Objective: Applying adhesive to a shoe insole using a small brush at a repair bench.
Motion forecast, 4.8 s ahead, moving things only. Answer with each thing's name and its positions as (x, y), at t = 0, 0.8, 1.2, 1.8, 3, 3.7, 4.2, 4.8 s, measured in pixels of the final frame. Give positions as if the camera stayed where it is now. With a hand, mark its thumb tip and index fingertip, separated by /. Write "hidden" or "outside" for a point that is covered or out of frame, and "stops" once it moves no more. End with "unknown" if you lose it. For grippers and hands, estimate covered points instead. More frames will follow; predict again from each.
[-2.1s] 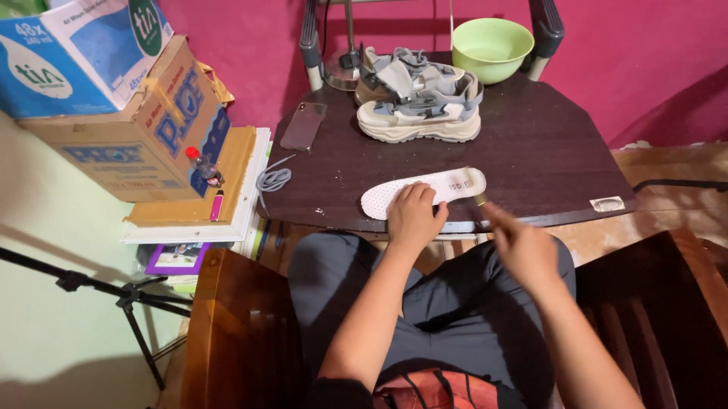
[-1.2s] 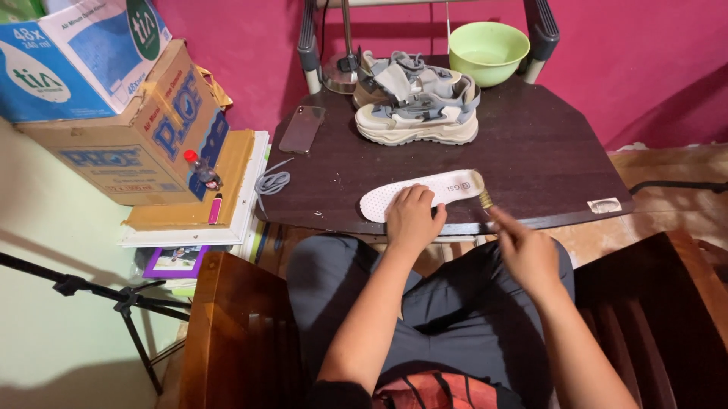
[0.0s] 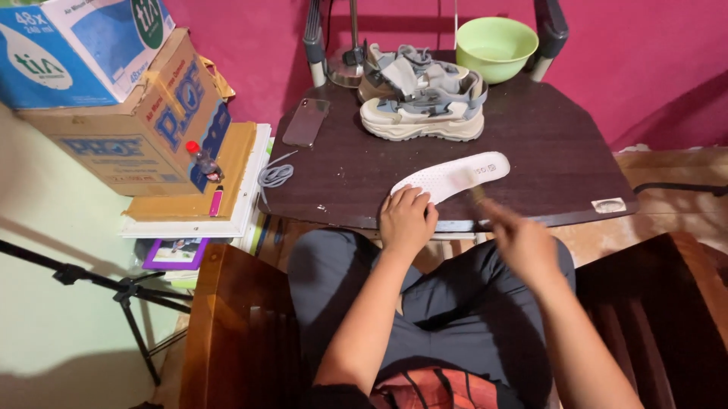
small yellow brush: (481, 202) (455, 212) (466, 208) (483, 198) (486, 194) (486, 187) (463, 187) (495, 178)
left hand: (431, 205)/(429, 196) (431, 205)/(429, 196) (432, 205)/(429, 196) (434, 208)/(443, 197) stops
right hand: (494, 224)/(487, 210) (465, 235)/(457, 219) (478, 229)/(472, 213) (495, 221)/(487, 201) (499, 218)/(490, 198) (494, 209)/(487, 192) (477, 212)/(469, 195) (500, 195)/(498, 185)

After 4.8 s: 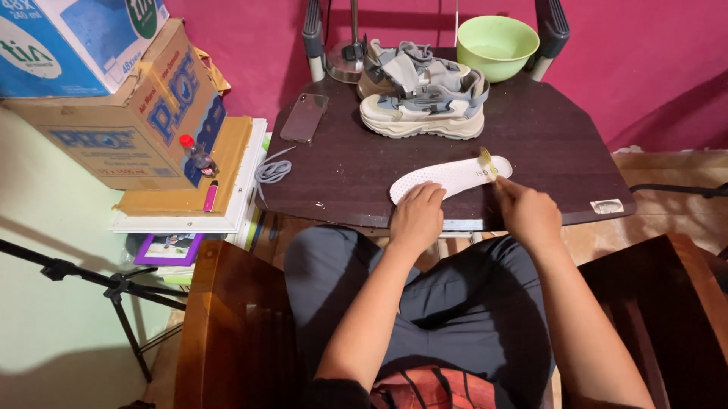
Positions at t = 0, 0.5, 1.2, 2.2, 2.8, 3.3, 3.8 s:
white shoe insole: (450, 178) (451, 178) (451, 179) (452, 177) (471, 174) stops
small yellow brush: (495, 176) (456, 197) (465, 198) (483, 205) (496, 200) (478, 202) (478, 203)
left hand: (438, 207)/(443, 192) (438, 207)/(444, 193) (438, 207)/(444, 191) (438, 209)/(443, 193) (436, 206)/(439, 198) (433, 203)/(431, 205) (432, 204)/(431, 206)
right hand: (500, 194)/(498, 183) (466, 211)/(460, 207) (475, 217)/(470, 203) (499, 230)/(490, 211) (508, 223)/(500, 209) (493, 228)/(487, 217) (492, 228)/(484, 214)

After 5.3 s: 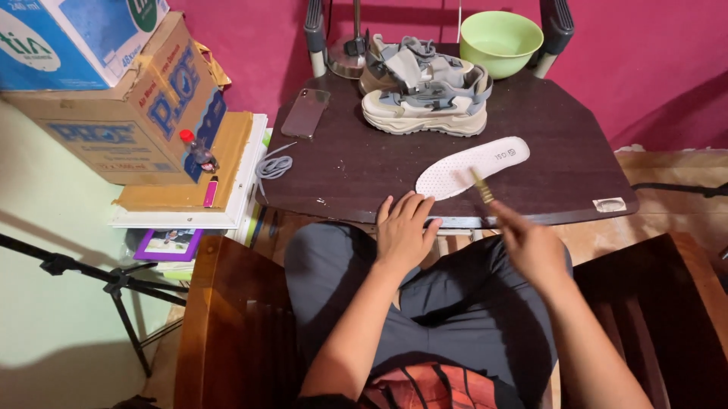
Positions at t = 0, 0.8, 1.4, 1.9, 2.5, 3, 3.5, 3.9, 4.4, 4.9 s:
small yellow brush: (487, 195) (455, 214) (470, 200) (461, 201) (446, 211) (493, 186) (477, 188) (483, 184) (444, 203) (470, 186)
right hand: (502, 229)/(494, 208) (468, 241)/(462, 227) (481, 225)/(473, 210) (471, 220)/(464, 208) (458, 226)/(447, 213) (496, 204)/(493, 194) (485, 212)/(478, 195) (491, 207)/(484, 189) (456, 221)/(449, 213) (481, 207)/(473, 193)

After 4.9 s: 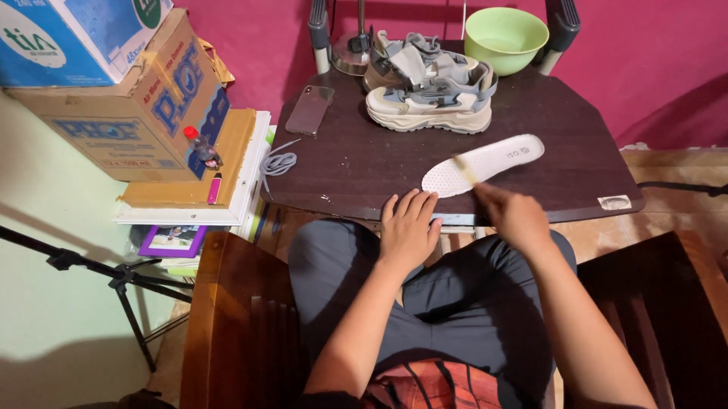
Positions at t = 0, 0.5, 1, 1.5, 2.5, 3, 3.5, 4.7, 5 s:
white shoe insole: (482, 164) (482, 165) (484, 165) (484, 166) (483, 167) (482, 165) (482, 164) (479, 164) (468, 171)
small yellow brush: (474, 182) (455, 197) (474, 182) (448, 202) (465, 204) (483, 193) (479, 195) (509, 190) (478, 204)
right hand: (485, 203)/(477, 189) (464, 210)/(453, 199) (486, 205)/(474, 189) (459, 222)/(450, 206) (481, 230)/(472, 215) (497, 213)/(488, 199) (491, 223)/(485, 212) (516, 213)/(511, 197) (491, 229)/(483, 210)

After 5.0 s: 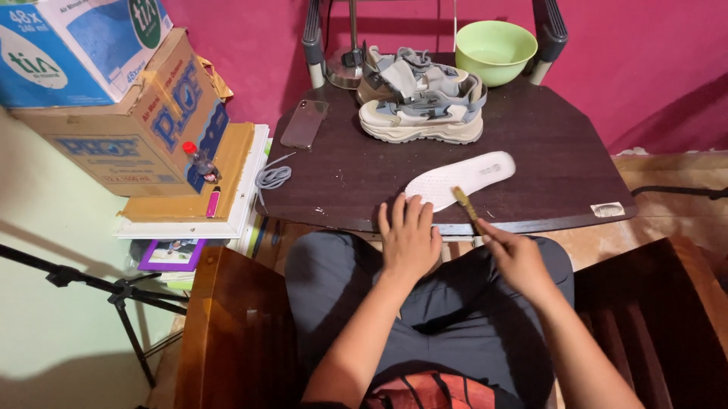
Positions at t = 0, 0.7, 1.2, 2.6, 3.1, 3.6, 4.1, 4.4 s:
white shoe insole: (460, 181) (448, 189) (445, 189) (446, 189) (428, 184) (431, 185) (444, 189) (444, 182)
small yellow brush: (471, 214) (473, 213) (476, 214) (482, 218) (467, 238) (470, 238) (470, 238) (455, 238)
left hand: (437, 230)/(431, 206) (446, 229)/(438, 207) (447, 232)/(445, 208) (447, 231)/(444, 210) (432, 196)/(415, 187) (431, 201)/(416, 185) (429, 194)/(434, 183) (438, 249)/(425, 221)
right hand: (485, 238)/(476, 219) (484, 235)/(481, 228) (488, 238)/(482, 225) (494, 247)/(487, 228) (482, 269)/(471, 249) (489, 264)/(477, 245) (491, 265)/(479, 247) (473, 265)/(466, 250)

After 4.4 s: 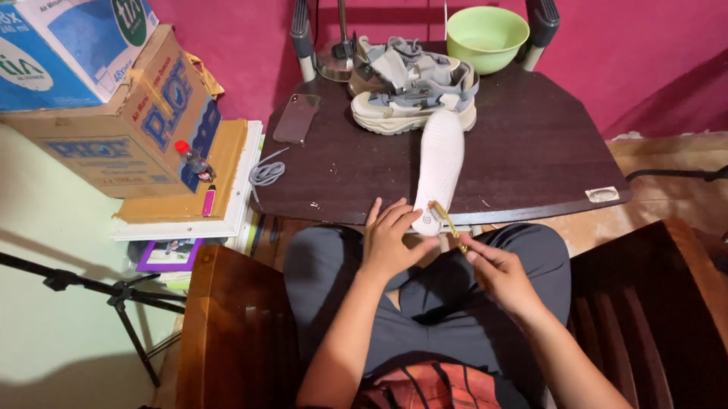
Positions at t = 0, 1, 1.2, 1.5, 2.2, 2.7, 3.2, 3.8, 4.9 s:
white shoe insole: (439, 173) (457, 183) (457, 181) (457, 181) (457, 182) (459, 181) (469, 185) (469, 181) (464, 190)
small yellow brush: (452, 228) (454, 226) (478, 208) (463, 220) (460, 221) (458, 219) (461, 221) (451, 227) (506, 217)
left hand: (435, 241)/(421, 213) (432, 223)/(421, 198) (431, 224)/(420, 199) (430, 223)/(419, 197) (431, 225)/(420, 198) (430, 224)/(419, 196) (428, 220)/(426, 214) (422, 237)/(424, 213) unknown
right hand: (471, 255)/(463, 240) (465, 253)/(460, 238) (490, 236)/(483, 221) (476, 243)/(469, 229) (474, 247)/(466, 230) (468, 247)/(463, 227) (472, 254)/(463, 231) (474, 256)/(465, 238) (519, 252)/(515, 232)

